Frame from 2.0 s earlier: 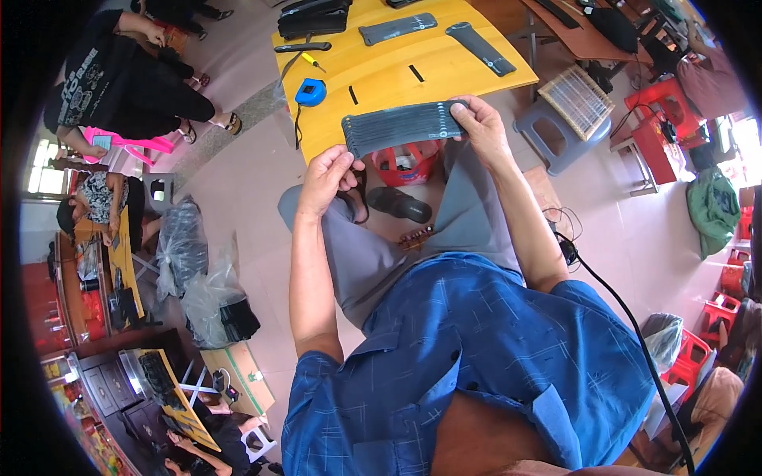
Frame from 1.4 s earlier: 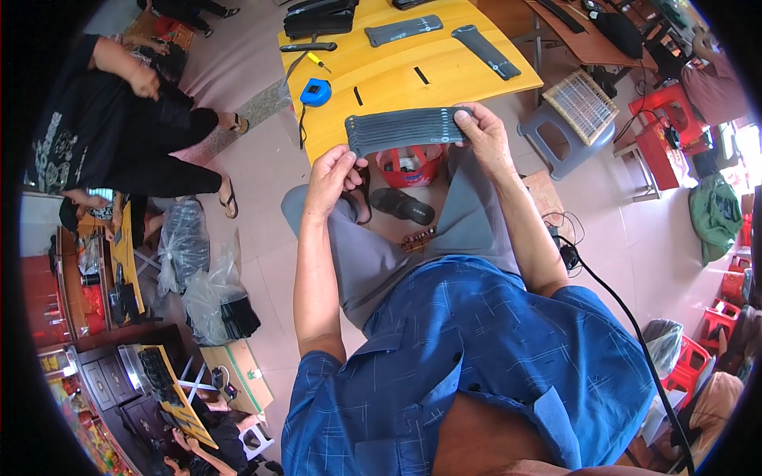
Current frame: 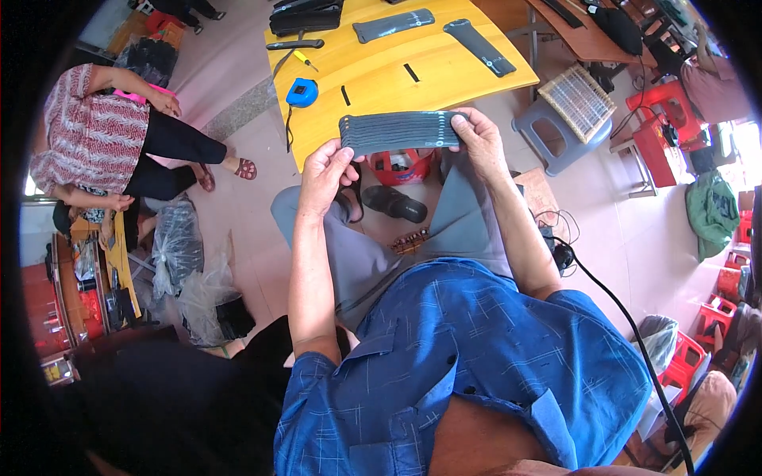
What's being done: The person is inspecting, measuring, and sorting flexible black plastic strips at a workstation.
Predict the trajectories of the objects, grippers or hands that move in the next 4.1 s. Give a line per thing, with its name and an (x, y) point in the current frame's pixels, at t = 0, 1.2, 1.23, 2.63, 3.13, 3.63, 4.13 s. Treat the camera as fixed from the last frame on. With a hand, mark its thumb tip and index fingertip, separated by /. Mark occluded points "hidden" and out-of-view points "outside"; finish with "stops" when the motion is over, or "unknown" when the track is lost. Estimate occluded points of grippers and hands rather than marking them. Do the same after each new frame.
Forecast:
bundle of dark hook-and-loop straps: (400, 131) (430, 182) (430, 182) (416, 188) (408, 187) (416, 174) (406, 184)
left hand: (349, 149)/(357, 150) (384, 156)/(388, 161) (385, 155)/(389, 159) (388, 142)/(388, 144) (409, 161)/(392, 166) (400, 166)/(396, 169) (394, 160)/(392, 157)
right hand: (455, 116)/(445, 114) (412, 129)/(409, 147) (413, 128)/(412, 148) (418, 132)/(419, 149) (409, 147)/(406, 153) (406, 156)/(408, 155) (424, 126)/(414, 133)

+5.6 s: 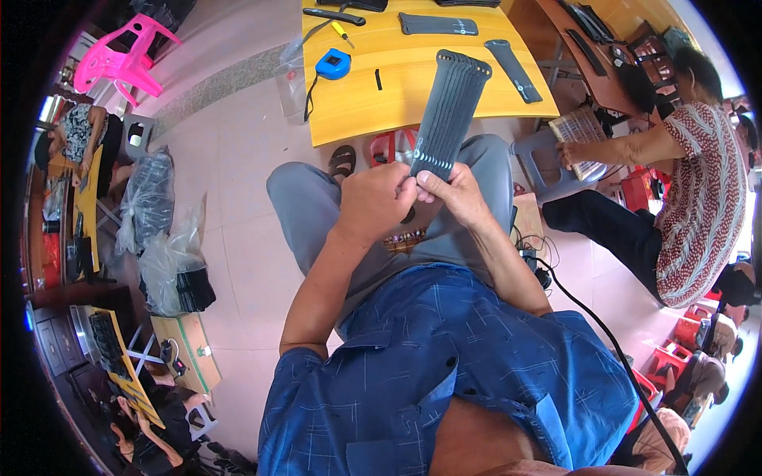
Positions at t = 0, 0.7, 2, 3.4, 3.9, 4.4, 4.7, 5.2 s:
bundle of dark hook-and-loop straps: (449, 115) (432, 117) (504, 9) (429, 19) (412, 34) (498, 0) outside (432, 2)
blue tape measure: (333, 64) (333, 64) (345, 12) outside stops
single black strap with loop: hidden hidden hidden hidden (365, 29) (292, 26) (367, 30) (360, 41)
left hand: (410, 182)/(403, 178) (405, 186)/(397, 184) (351, 31)/(338, 2) (423, 69)/(405, 69) (346, 54)/(340, 59) (269, 58)/(267, 72) (334, 59)/(325, 69) (332, 75)/(325, 79)
right hand: (421, 174)/(415, 181) (418, 180)/(422, 187) (470, 25)/(462, 29) (421, 61)/(415, 66) (444, 60)/(447, 71) (513, 30)/(490, 32) (466, 26)/(449, 32) (424, 37)/(420, 40)

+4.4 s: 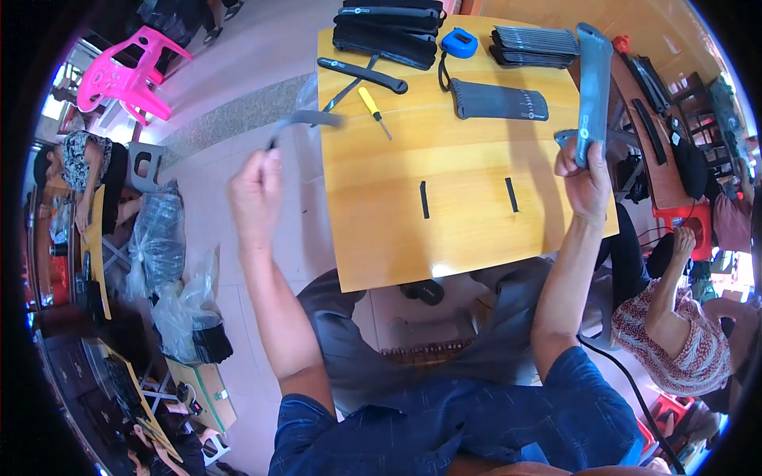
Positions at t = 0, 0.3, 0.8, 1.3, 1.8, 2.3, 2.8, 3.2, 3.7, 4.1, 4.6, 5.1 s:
bundle of dark hook-and-loop straps: (593, 93) (552, 83) (507, 81) (465, 95) (482, 105) (464, 105) (480, 100) (470, 103) (476, 108) (473, 109) (445, 120) (457, 116)
single black strap with loop: (300, 118) (418, 139) (402, 137) (413, 130) stops
left hand: (274, 155)/(274, 172) (365, 161)/(353, 172) (361, 171)/(353, 173) (425, 168)/(412, 160) (435, 177)/(431, 169) (431, 180)/(420, 183) (439, 177)/(429, 179) (433, 178)/(423, 182) (436, 183)/(427, 186) (433, 185)/(426, 189) (429, 199)/(416, 201) (427, 188)/(418, 191)
right hand: (604, 146)/(575, 139) (551, 134)/(525, 135) (492, 140)/(484, 140) (451, 154)/(445, 148) (446, 168)/(439, 165) (439, 177)/(438, 178) (450, 165)/(445, 164) (442, 175)/(440, 174) (445, 181)/(448, 181) (445, 184)/(448, 182) (437, 198)/(438, 193) (440, 193)/(441, 186)

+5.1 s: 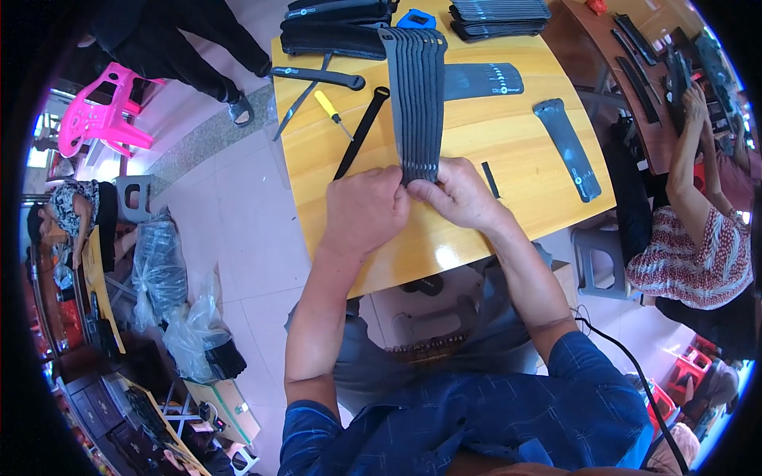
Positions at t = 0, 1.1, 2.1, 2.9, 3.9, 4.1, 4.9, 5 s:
bundle of dark hook-and-loop straps: (418, 105) (451, 132) (572, 53) (574, 79) (567, 89) (564, 86) (563, 61) (550, 57)
bundle of dark hook-and-loop straps: (476, 81) (476, 81) (476, 81) (476, 81) outside (228, 29) (194, 36) (188, 43)
single black strap with loop: hidden (343, 202) (404, 145) (395, 138) stops
left hand: (396, 187)/(387, 192) (274, 237)/(281, 246) (369, 184)/(363, 204) (394, 124)/(375, 136) (223, 44)/(222, 55) (184, 69)/(189, 75) (163, 81)/(169, 81) (156, 87)/(162, 88)
right hand: (411, 190)/(411, 183) (530, 147)/(502, 150) (556, 101)/(534, 96) (566, 101)/(544, 94) (566, 98)/(549, 93) (560, 98)/(541, 93) (546, 97)/(525, 95) (536, 98)/(514, 99)

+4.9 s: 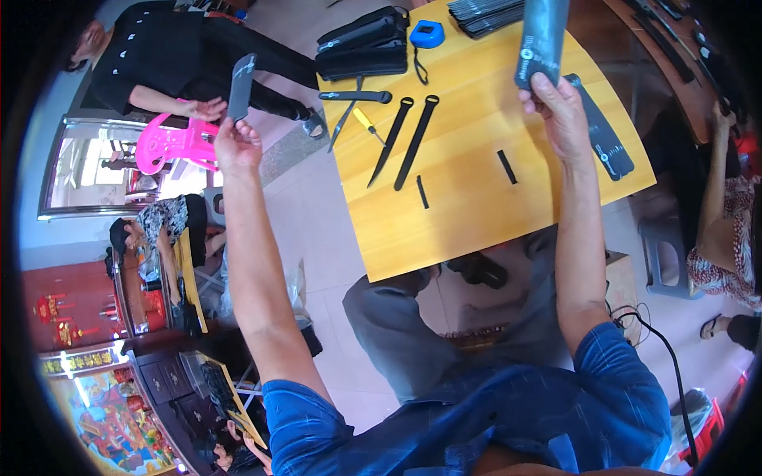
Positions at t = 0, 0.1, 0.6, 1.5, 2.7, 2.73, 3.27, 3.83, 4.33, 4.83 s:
bundle of dark hook-and-loop straps: (543, 33) (527, 35) (476, 48) (435, 95) (460, 101) (460, 101) (428, 122) (393, 159) (583, 24) (526, 37)
bundle of dark hook-and-loop straps: (240, 88) (238, 93) (219, 94) hidden hidden hidden hidden hidden hidden hidden
single black strap with loop: hidden hidden hidden hidden hidden hidden hidden (423, 215) (293, 178) (442, 147)
left hand: (228, 119)/(234, 119) (224, 124)/(229, 124) (211, 126)/(218, 127) (423, 160)/(418, 154) (430, 183)/(428, 182) (429, 183)/(427, 182) (443, 207)/(428, 200) (411, 224)/(399, 235) (272, 223)/(288, 231) (428, 178)/(432, 193)
right hand: (536, 75)/(519, 79) (524, 79)/(508, 85) (472, 105)/(469, 116) (432, 157)/(426, 155) (437, 181)/(439, 180) (436, 179)/(439, 180) (436, 196)/(442, 198) (461, 196)/(458, 197) (605, 78)/(582, 87) (527, 84)/(523, 81)

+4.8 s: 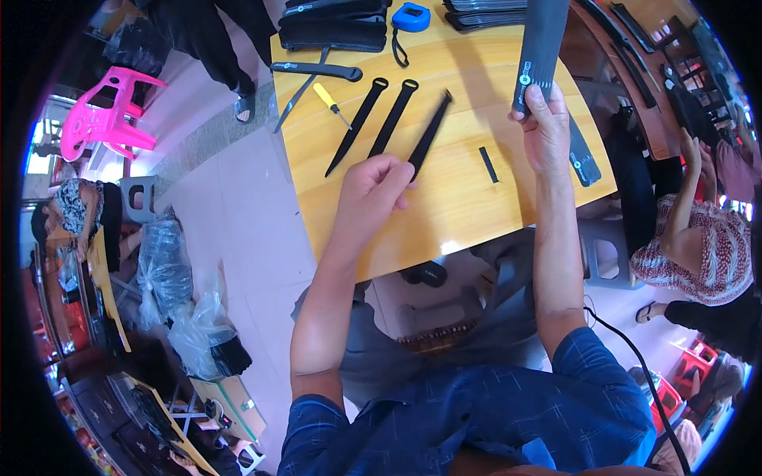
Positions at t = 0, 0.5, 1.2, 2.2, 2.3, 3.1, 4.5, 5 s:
bundle of dark hook-and-loop straps: (542, 43) (509, 51) (432, 81) (418, 91) (416, 91) (373, 91) (623, 63) (571, 45)
single black strap with loop: (429, 134) (431, 109) stops
single black strap with loop: hidden hidden hidden hidden hidden hidden (257, 238) (462, 122)
left hand: (409, 168)/(410, 185) (392, 154)/(378, 163) (407, 166)/(400, 153) (397, 174)/(393, 175) (398, 174)/(394, 175) (397, 171)/(391, 175) (226, 279)/(241, 283) (444, 143)/(448, 164)
right hand: (531, 86)/(524, 82) (499, 98)/(490, 87) (414, 156)/(408, 139) (411, 170)/(407, 159) (412, 170)/(407, 159) (403, 161)/(401, 157) (617, 109)/(606, 112) (583, 93)/(577, 87)

